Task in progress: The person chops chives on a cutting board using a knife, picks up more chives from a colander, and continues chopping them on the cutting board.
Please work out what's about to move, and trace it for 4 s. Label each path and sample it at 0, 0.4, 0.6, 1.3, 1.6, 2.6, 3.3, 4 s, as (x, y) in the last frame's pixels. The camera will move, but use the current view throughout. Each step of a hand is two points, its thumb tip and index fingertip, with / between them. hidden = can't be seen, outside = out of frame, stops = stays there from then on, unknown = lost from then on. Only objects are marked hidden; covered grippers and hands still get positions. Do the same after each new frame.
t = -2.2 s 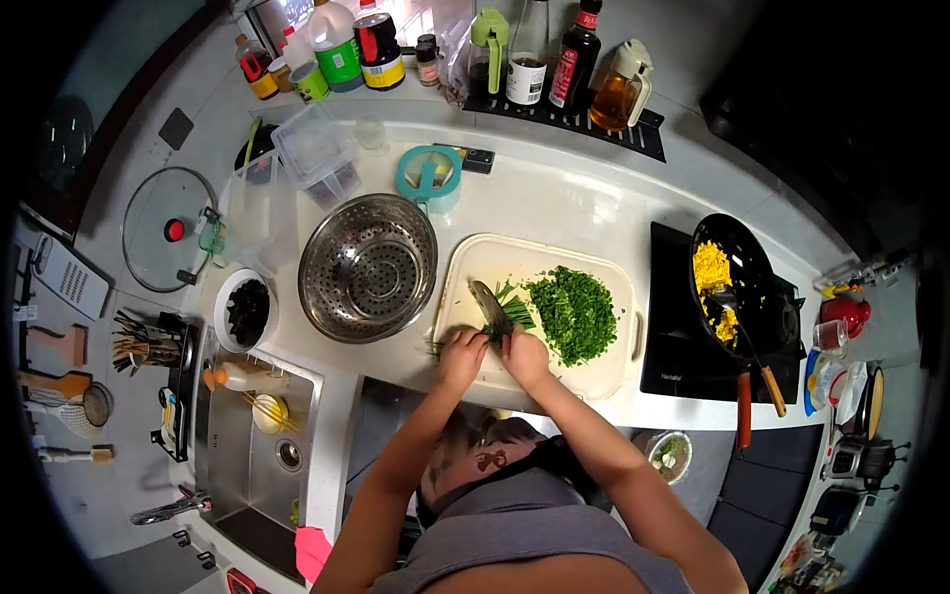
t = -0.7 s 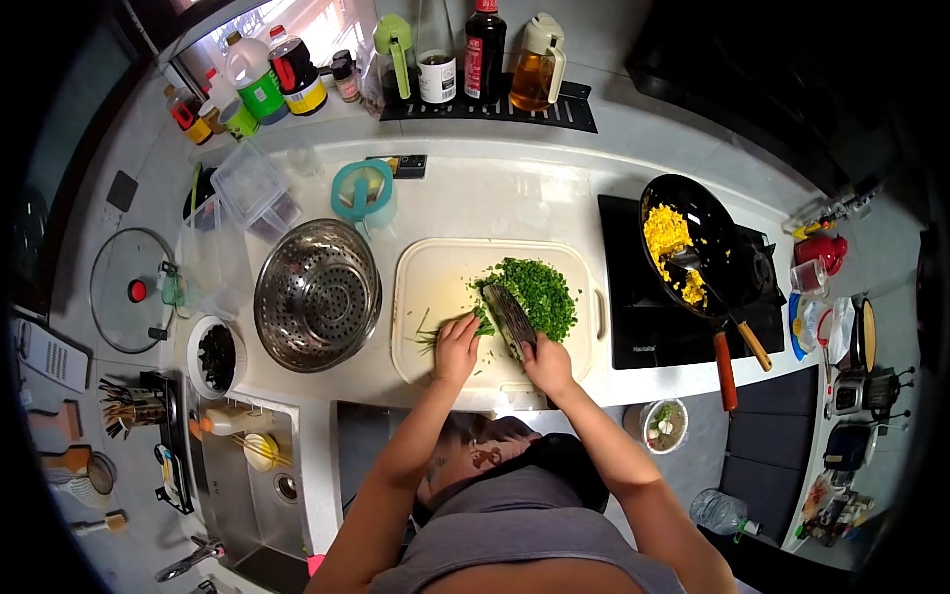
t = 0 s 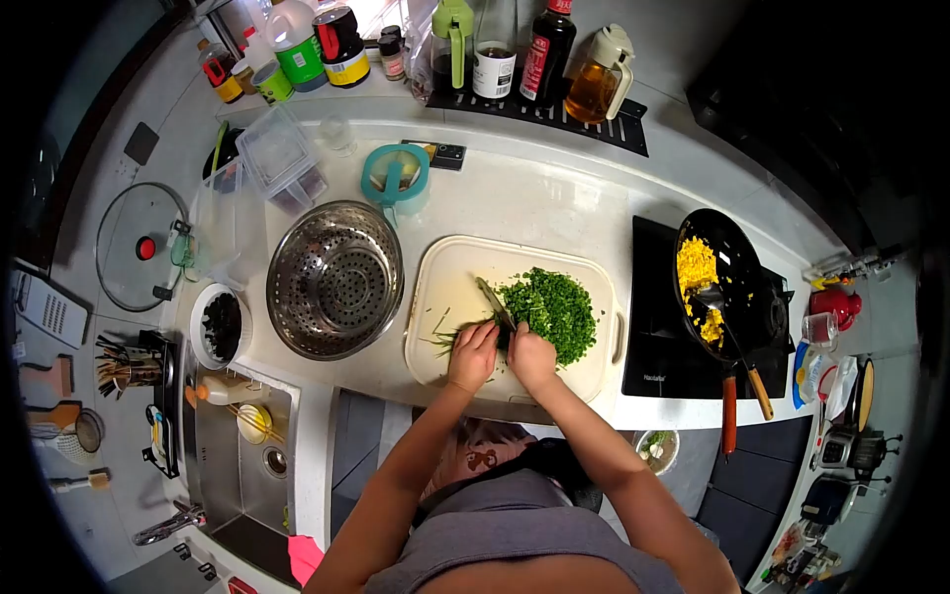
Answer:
kitchen knife: (497, 307) (517, 315) (516, 334) (517, 333) (505, 331) (500, 316) (502, 332) (513, 343)
right hand: (513, 336)/(522, 338) (532, 344)/(543, 343) (534, 360)/(544, 360) (532, 361)/(544, 359) (522, 356)/(532, 356) (514, 346)/(525, 349) (518, 360)/(530, 360) (527, 367)/(539, 366)

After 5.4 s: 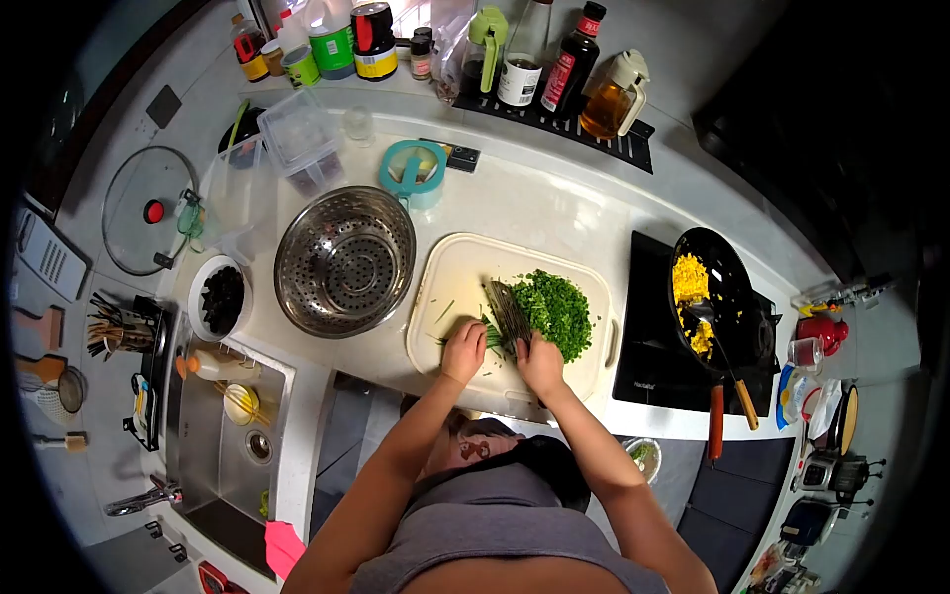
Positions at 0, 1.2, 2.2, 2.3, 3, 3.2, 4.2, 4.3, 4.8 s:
kitchen knife: (509, 313) (499, 333) (486, 317) (488, 309) (528, 329) (528, 333) (507, 326) (502, 324) (503, 308)
left hand: (483, 335)/(484, 331) (484, 335)/(483, 333) (479, 336)/(479, 333) (480, 336)/(480, 333) (467, 316)/(462, 307) (487, 341)/(480, 326) (480, 340)/(487, 329) stops
right hand: (520, 341)/(531, 344) (514, 359)/(525, 361) (501, 344)/(511, 348) (500, 337)/(509, 342) (537, 353)/(546, 351) (537, 357)/(546, 356) (518, 352)/(530, 354) (514, 350)/(526, 352) (510, 332)/(519, 336)

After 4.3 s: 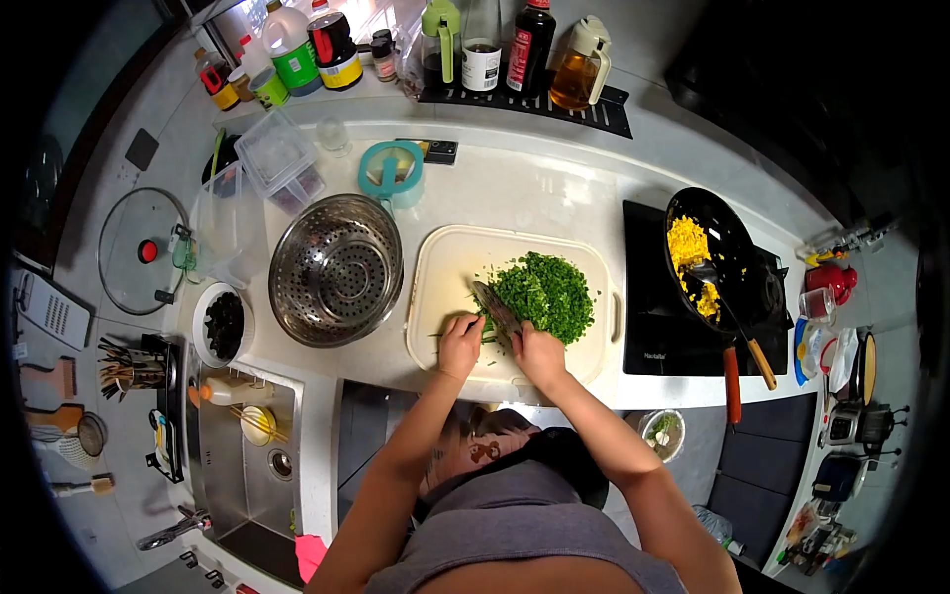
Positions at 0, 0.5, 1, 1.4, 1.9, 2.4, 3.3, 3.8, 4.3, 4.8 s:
kitchen knife: (497, 312) (497, 295) (486, 313) (491, 299) (481, 304) (495, 320) (493, 326) (486, 304) (477, 316) (488, 321)
left hand: (479, 329)/(484, 317) (478, 325)/(480, 316) (477, 325)/(478, 322) (476, 326)/(476, 321) (475, 326)/(476, 321) (475, 325)/(475, 324) (471, 324)/(471, 325) stops
right hand: (513, 336)/(526, 336) (508, 318)/(518, 321) (511, 342)/(515, 340) (506, 323)/(518, 326) (498, 330)/(510, 331) (515, 344)/(525, 346) (515, 349)/(525, 349) (500, 326)/(512, 328) (496, 339)/(506, 340) (506, 343)/(517, 342)

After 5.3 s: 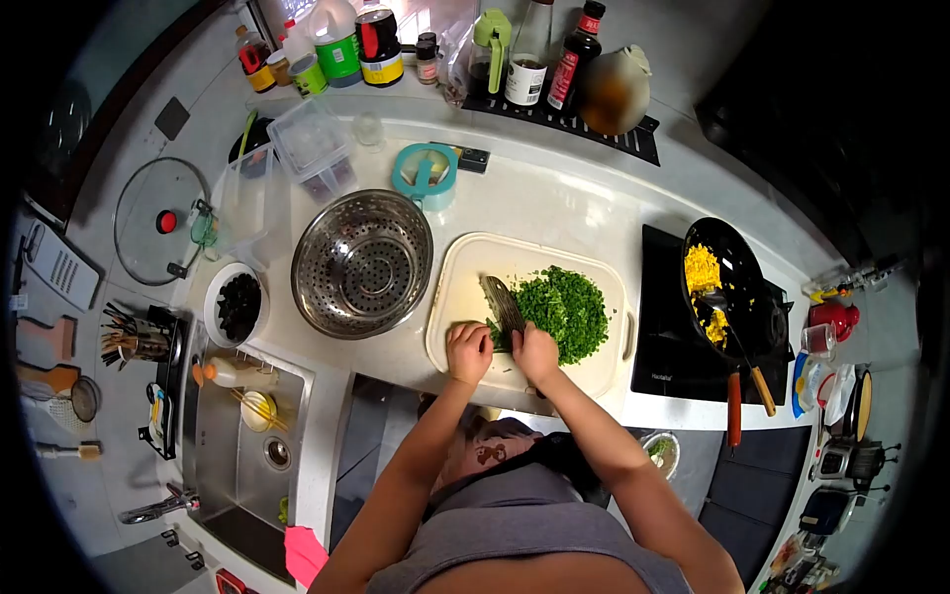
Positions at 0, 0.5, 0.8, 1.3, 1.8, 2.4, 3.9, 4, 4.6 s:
kitchen knife: (505, 309) (504, 330) (510, 309) (499, 329) (508, 331) (521, 318) (498, 316) (512, 315) (524, 321)
bunch of chive stalks: (491, 337) (493, 340) (493, 337) (492, 342) (492, 340) (492, 338) (477, 320) stops
left hand: (488, 335)/(488, 331) (491, 341)/(490, 333) (489, 340)/(490, 335) (489, 339)/(489, 337) (486, 341)/(489, 336) (495, 357)/(493, 343) (456, 326)/(456, 322) (456, 313)/(454, 308) (475, 317)/(477, 309)
right hand: (515, 334)/(526, 339) (520, 351)/(531, 352) (520, 332)/(531, 336) (514, 352)/(525, 354) (522, 354)/(533, 354) (532, 340)/(543, 338) (513, 339)/(522, 339) (525, 338)/(535, 334) (537, 345)/(548, 339)

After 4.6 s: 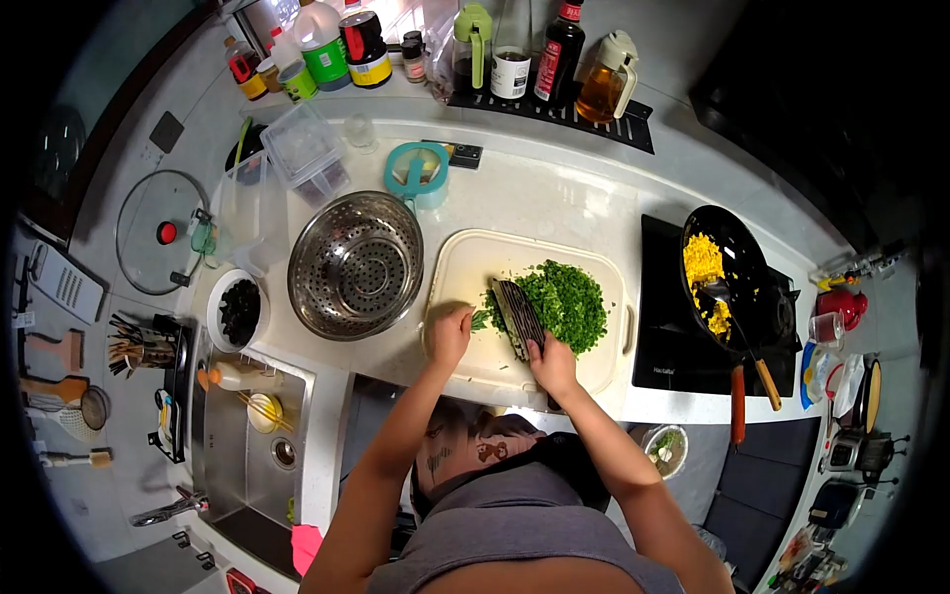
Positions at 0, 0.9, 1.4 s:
kitchen knife: (518, 318) (480, 307) (485, 320)
right hand: (531, 342)/(543, 336) (497, 334)/(507, 335) (501, 342)/(513, 342)

